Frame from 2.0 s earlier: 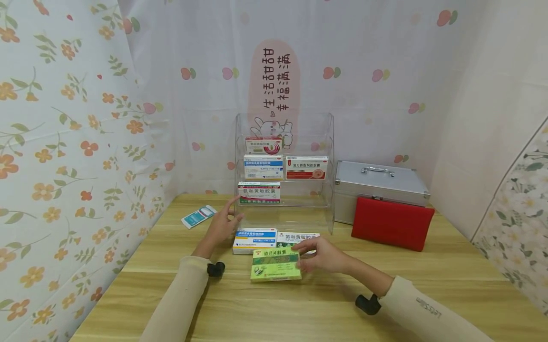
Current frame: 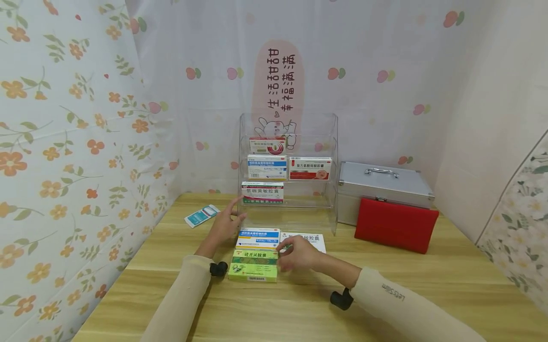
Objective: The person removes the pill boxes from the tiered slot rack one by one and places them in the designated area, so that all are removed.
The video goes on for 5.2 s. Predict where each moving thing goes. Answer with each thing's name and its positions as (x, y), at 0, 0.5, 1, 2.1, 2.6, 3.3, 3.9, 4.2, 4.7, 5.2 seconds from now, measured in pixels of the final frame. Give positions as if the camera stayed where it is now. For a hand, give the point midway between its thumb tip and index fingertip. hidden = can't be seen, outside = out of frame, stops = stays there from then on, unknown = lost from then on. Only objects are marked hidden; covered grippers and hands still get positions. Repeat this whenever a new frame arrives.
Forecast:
white pill box with magenta and green bands: (263, 194) (263, 194) (263, 194) (262, 193) (262, 193) (269, 186) (276, 192) (279, 197) (285, 210) (290, 224)
right hand: (279, 259) (282, 231) (286, 212) (280, 199) (277, 197) (285, 186) (293, 192) (297, 197) (305, 209) (310, 222)

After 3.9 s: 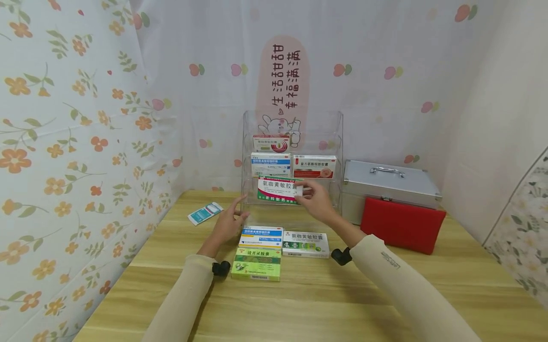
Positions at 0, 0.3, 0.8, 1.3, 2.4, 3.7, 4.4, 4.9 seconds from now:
white pill box with magenta and green bands: (280, 191) (282, 196) (288, 209) (294, 223) (309, 251) (307, 269) stops
right hand: (297, 191) (301, 196) (309, 208) (314, 221) (332, 247) (328, 266) stops

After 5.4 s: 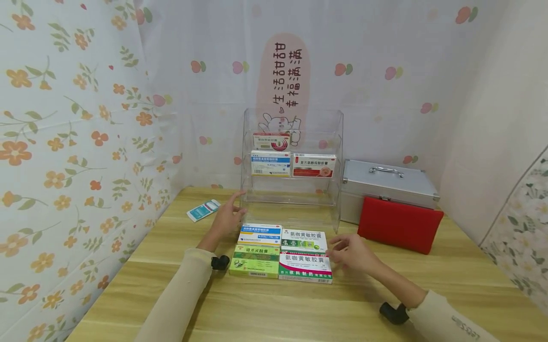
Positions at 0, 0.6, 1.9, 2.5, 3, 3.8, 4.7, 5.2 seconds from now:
white and red pill box: (313, 165) (313, 165) (313, 165) (314, 165) (312, 166) (309, 165) (308, 155) (307, 154)
right hand: (331, 250) (330, 223) (325, 175) (322, 168) (324, 165) (321, 171) (321, 159) (320, 155)

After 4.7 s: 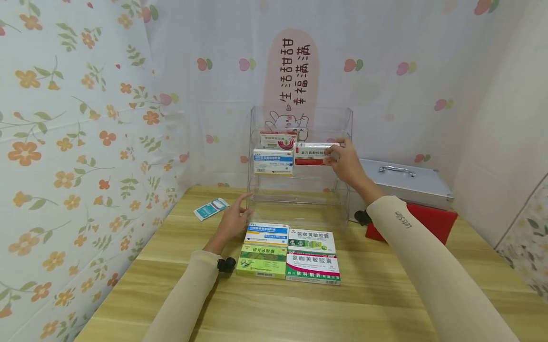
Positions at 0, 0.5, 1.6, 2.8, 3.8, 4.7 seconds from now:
white and red pill box: (316, 154) (315, 153) (330, 169) (342, 206) (360, 232) (361, 242)
right hand: (329, 158) (329, 154) (347, 167) (362, 203) (383, 226) (384, 237)

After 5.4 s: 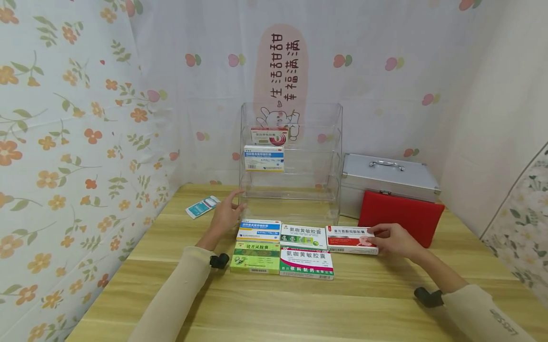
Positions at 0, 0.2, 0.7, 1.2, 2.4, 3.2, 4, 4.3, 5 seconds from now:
white and red pill box: (352, 239) (351, 239) (350, 240) (350, 239) (345, 240) (337, 242) stops
right hand: (371, 238) (370, 238) (368, 239) (367, 238) (362, 239) (355, 215) (326, 198) (316, 192) (301, 178)

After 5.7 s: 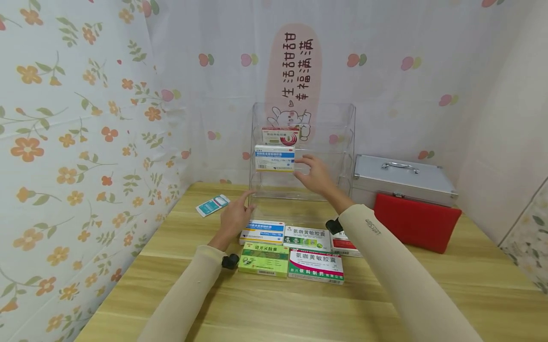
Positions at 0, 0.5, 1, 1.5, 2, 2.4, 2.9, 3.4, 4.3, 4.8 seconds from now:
white and blue pill box: (275, 159) (274, 158) (273, 159) (275, 157) (281, 153) (287, 152) (296, 157) (298, 165) (305, 186) (313, 198)
right hand: (296, 167) (289, 166) (287, 164) (288, 162) (297, 155) (303, 154) (312, 158) (315, 168) (325, 189) (336, 201)

